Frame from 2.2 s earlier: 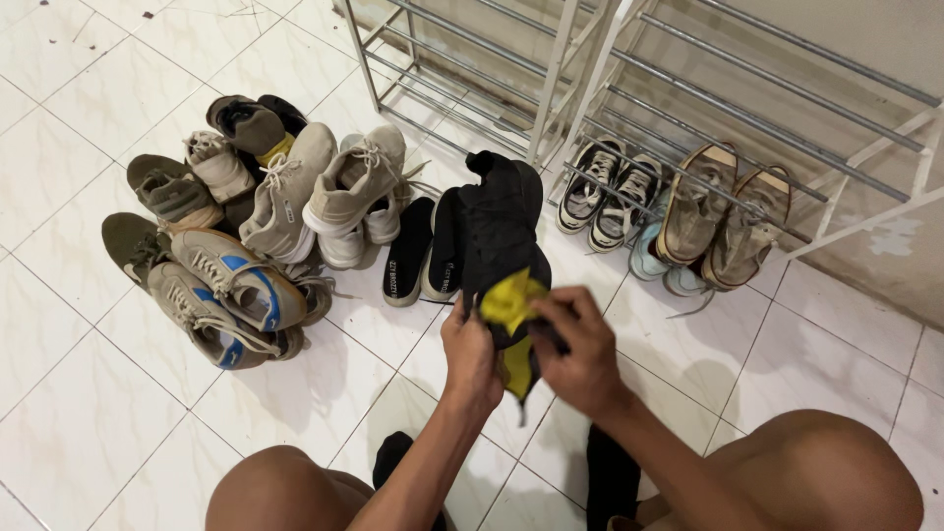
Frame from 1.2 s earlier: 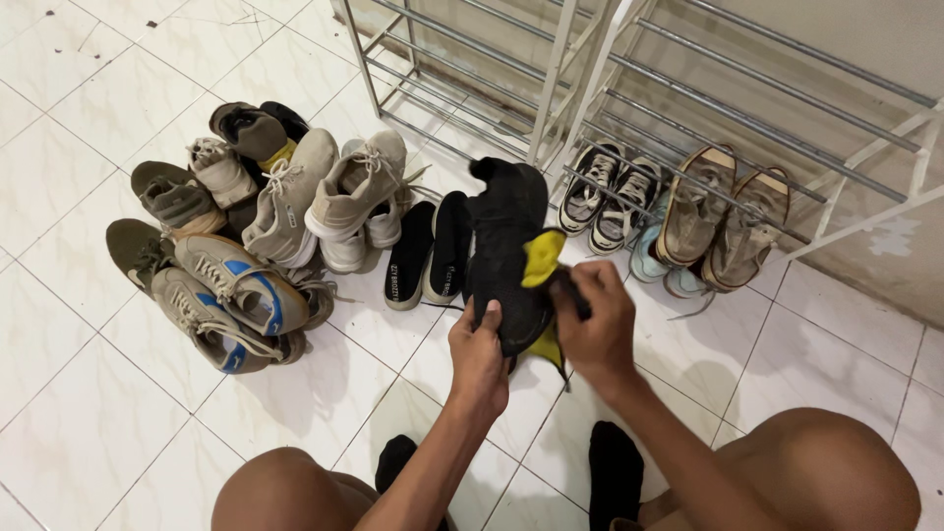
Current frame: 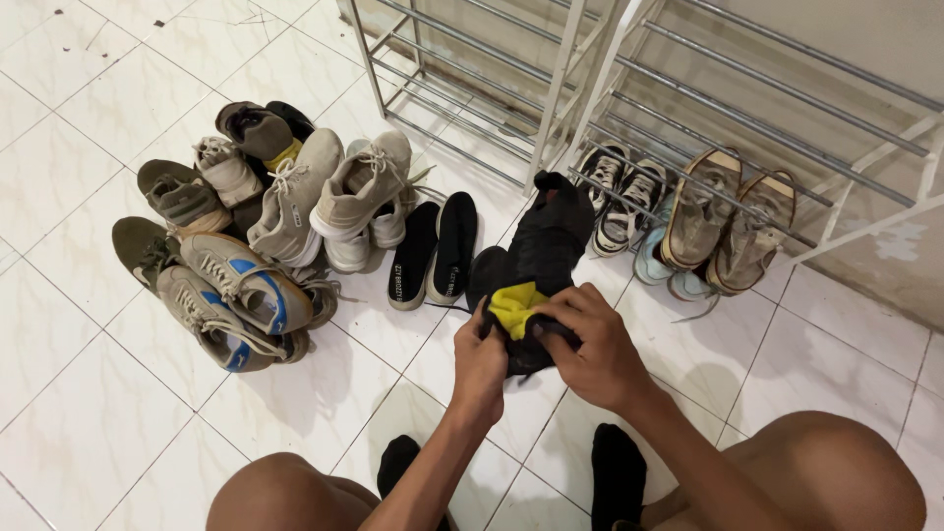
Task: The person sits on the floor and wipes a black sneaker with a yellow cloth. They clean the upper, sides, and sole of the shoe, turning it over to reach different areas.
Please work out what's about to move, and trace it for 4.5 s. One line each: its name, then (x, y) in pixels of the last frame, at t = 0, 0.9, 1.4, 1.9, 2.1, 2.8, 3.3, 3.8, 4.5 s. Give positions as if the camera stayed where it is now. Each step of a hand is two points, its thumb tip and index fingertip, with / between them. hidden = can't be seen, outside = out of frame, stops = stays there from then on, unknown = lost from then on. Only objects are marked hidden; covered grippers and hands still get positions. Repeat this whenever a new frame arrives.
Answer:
black sneaker: (543, 268) (540, 265) (546, 270) (518, 255) (528, 263) (520, 252) (556, 268) (541, 279) (518, 292)
yellow and gray cloth: (522, 313) (534, 295) (577, 253) (530, 310) (554, 280) (533, 298) (594, 240) (567, 288) (550, 296)
left hand: (504, 312)/(510, 290) (505, 310)/(494, 296) (513, 307)/(499, 291) (496, 305)/(483, 291) (507, 305)/(489, 289) (493, 303)/(490, 286) (522, 310)/(510, 284) (510, 290)/(483, 285) (554, 328)/(537, 291)
right hand: (543, 334)/(539, 312) (548, 308)/(548, 291) (581, 262)/(586, 258) (556, 325)/(547, 301) (567, 291)/(568, 276) (554, 320)/(550, 297) (585, 257)/(587, 244) (536, 311)/(570, 273) (573, 310)/(562, 287)

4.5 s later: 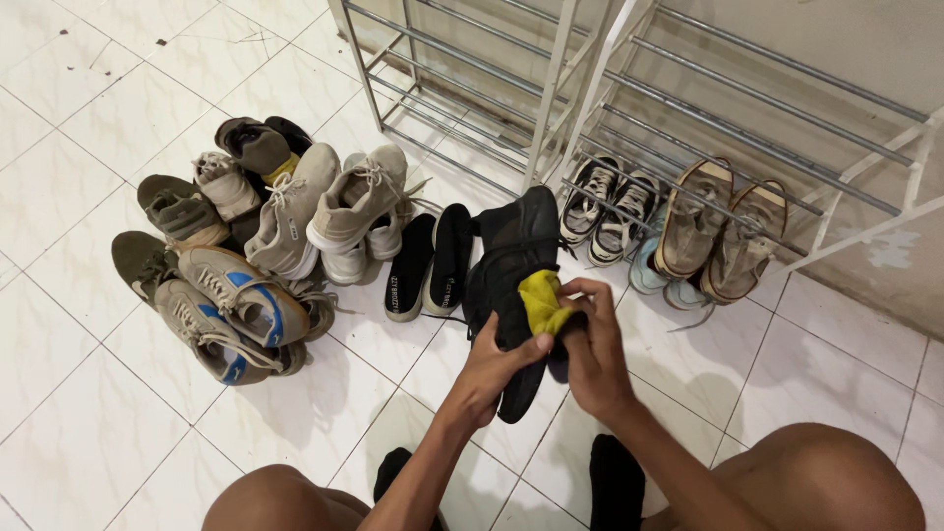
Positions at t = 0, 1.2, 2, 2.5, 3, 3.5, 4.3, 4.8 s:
black sneaker: (515, 302) (512, 318) (547, 322) (542, 316) (537, 321) (536, 325) (541, 331) (530, 338)
yellow and gray cloth: (547, 307) (548, 303) (600, 251) (581, 262) (658, 235) (565, 246) (573, 254) (563, 271)
left hand: (551, 339)/(534, 302) (550, 375)/(531, 321) (568, 396)/(516, 309) (567, 389)/(543, 315) (564, 389)/(532, 324) (568, 391)/(540, 329) (565, 404)/(507, 315) (557, 398)/(507, 319)
right hand: (569, 321)/(559, 297) (544, 315)/(551, 308) (597, 265)/(606, 249) (581, 271)/(587, 256) (717, 214)/(694, 196) (571, 273)/(583, 239) (594, 280)/(589, 241) (572, 295)/(579, 259)

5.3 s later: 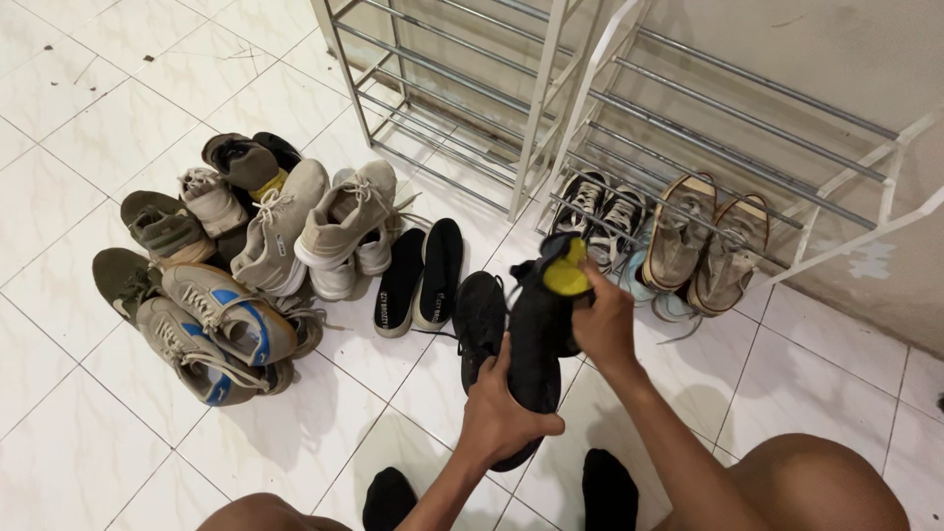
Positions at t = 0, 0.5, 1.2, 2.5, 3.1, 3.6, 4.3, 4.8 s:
black sneaker: (534, 354) (518, 358) (510, 351) (505, 345) (512, 337) (519, 344) (509, 339) (515, 347)
yellow and gray cloth: (565, 270) (529, 312) (525, 323) (521, 324) (535, 305) (541, 309) (529, 310) (534, 327)
left hand: (553, 428)/(500, 338) (547, 408)/(485, 328) (543, 399)/(523, 362) (534, 378)/(511, 335) (541, 384)/(526, 344) (550, 386)/(536, 354) (543, 378)/(533, 353) (524, 349)/(532, 339)
right hand: (583, 296)/(580, 258) (554, 340)/(546, 300) (543, 352)/(522, 311) (542, 343)/(533, 306) (561, 332)/(551, 293) (559, 321)/(556, 289) (551, 336)/(542, 297) (543, 349)/(546, 322)

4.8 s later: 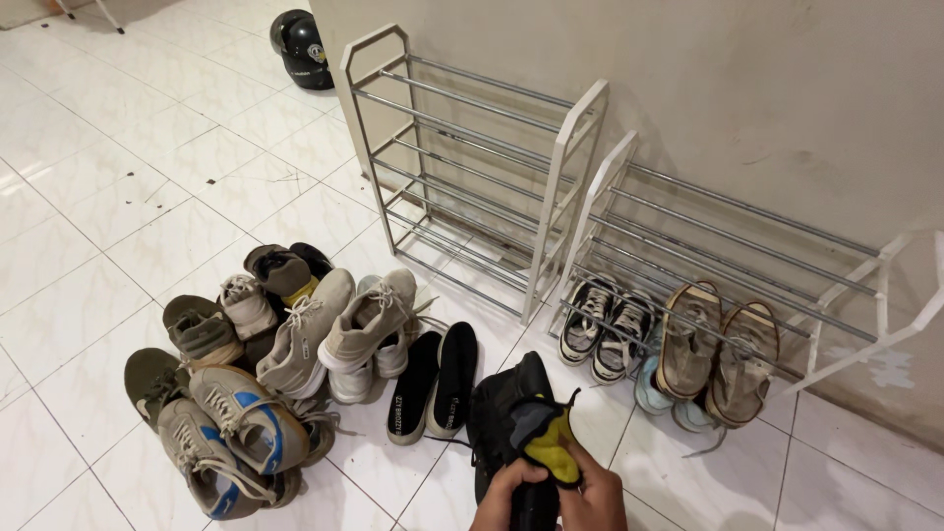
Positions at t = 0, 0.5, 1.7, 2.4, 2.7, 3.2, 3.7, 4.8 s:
black sneaker: (528, 463) (542, 459) (538, 489) (551, 493) (528, 481) (515, 455) (504, 438) (539, 468)
yellow and gray cloth: (547, 441) (558, 417) (549, 412) (563, 401) (533, 433) (538, 453) (546, 463) (549, 430)
left hand: (536, 466)/(545, 454) (531, 485)/(546, 461) (542, 486)/(507, 429) (553, 472)/(521, 425) (512, 440)/(497, 421) (501, 432)/(482, 413) (486, 418)/(469, 400) (529, 453)/(502, 414)
right hand: (557, 466)/(559, 435) (587, 456)/(576, 401) (561, 442)/(556, 410) (584, 433)/(573, 402) (566, 469)/(543, 432) (569, 486)/(545, 447) (589, 492)/(555, 462) (570, 451)/(558, 413)

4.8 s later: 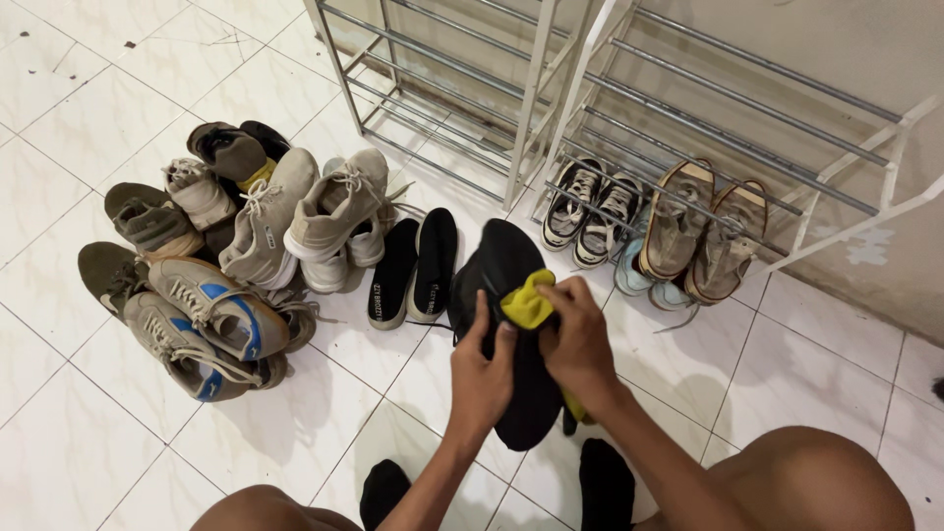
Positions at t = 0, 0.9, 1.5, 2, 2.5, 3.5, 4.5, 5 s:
black sneaker: (519, 339) (533, 342) (485, 322) (457, 309) (470, 308) (523, 360) (500, 337) (508, 315)
yellow and gray cloth: (529, 302) (545, 274) (513, 319) (509, 354) (506, 358) (532, 291) (527, 281) (572, 283)
left hand: (509, 325)/(481, 289) (515, 322)/(494, 295) (467, 299)/(446, 284) (429, 292)/(411, 289) (452, 293)/(431, 284) (540, 360)/(503, 304) (504, 330)/(465, 288) (489, 307)/(465, 275)
right hand: (551, 321)/(540, 285) (565, 296)/(557, 267) (546, 360)/(525, 318) (545, 390)/(522, 350) (530, 382)/(513, 346) (545, 306)/(541, 280) (527, 302)/(533, 297) (561, 284)/(550, 292)

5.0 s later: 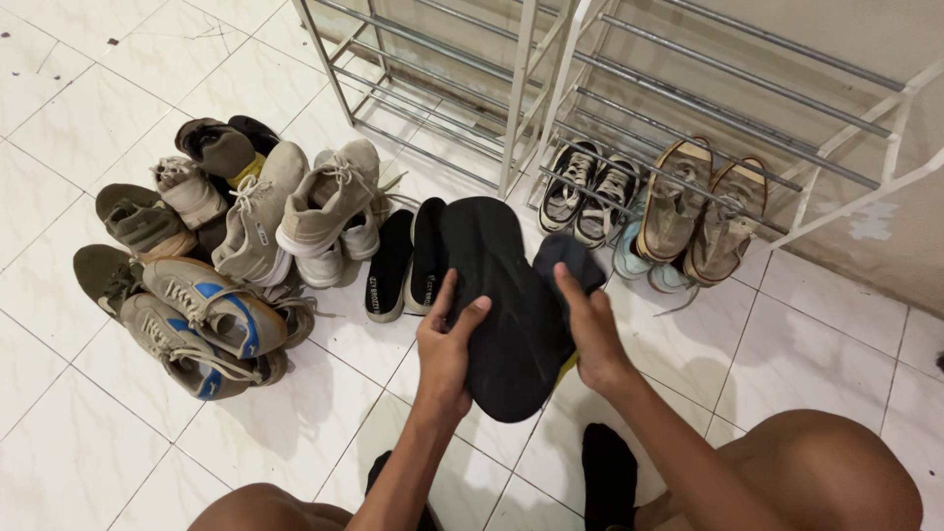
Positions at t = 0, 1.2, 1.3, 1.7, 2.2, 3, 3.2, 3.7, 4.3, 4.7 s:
black sneaker: (503, 310) (511, 357) (513, 360) (516, 349) (492, 344) (511, 349) (501, 341) (451, 306) (458, 308) (472, 313)
yellow and gray cloth: (568, 276) (519, 279) (528, 264) (557, 246) (488, 307) (521, 297) (517, 293) (503, 356) (524, 369) (513, 340)
left hand: (483, 302)/(459, 270) (520, 335)/(522, 336) (523, 341)/(525, 340) (519, 345)/(517, 338) (462, 313)/(497, 325) (491, 323)/(518, 329) (478, 315)/(509, 320) (415, 305)/(452, 288) (422, 317)/(465, 300) (443, 326)/(480, 309)
right hand: (556, 277)/(546, 285) (525, 286)/(543, 281) (536, 273)/(554, 274) (550, 263)/(561, 257) (497, 333)/(495, 315) (527, 306)/(532, 301) (515, 310)/(519, 306) (506, 378)/(496, 357) (521, 387)/(543, 387) (502, 348)/(508, 353)

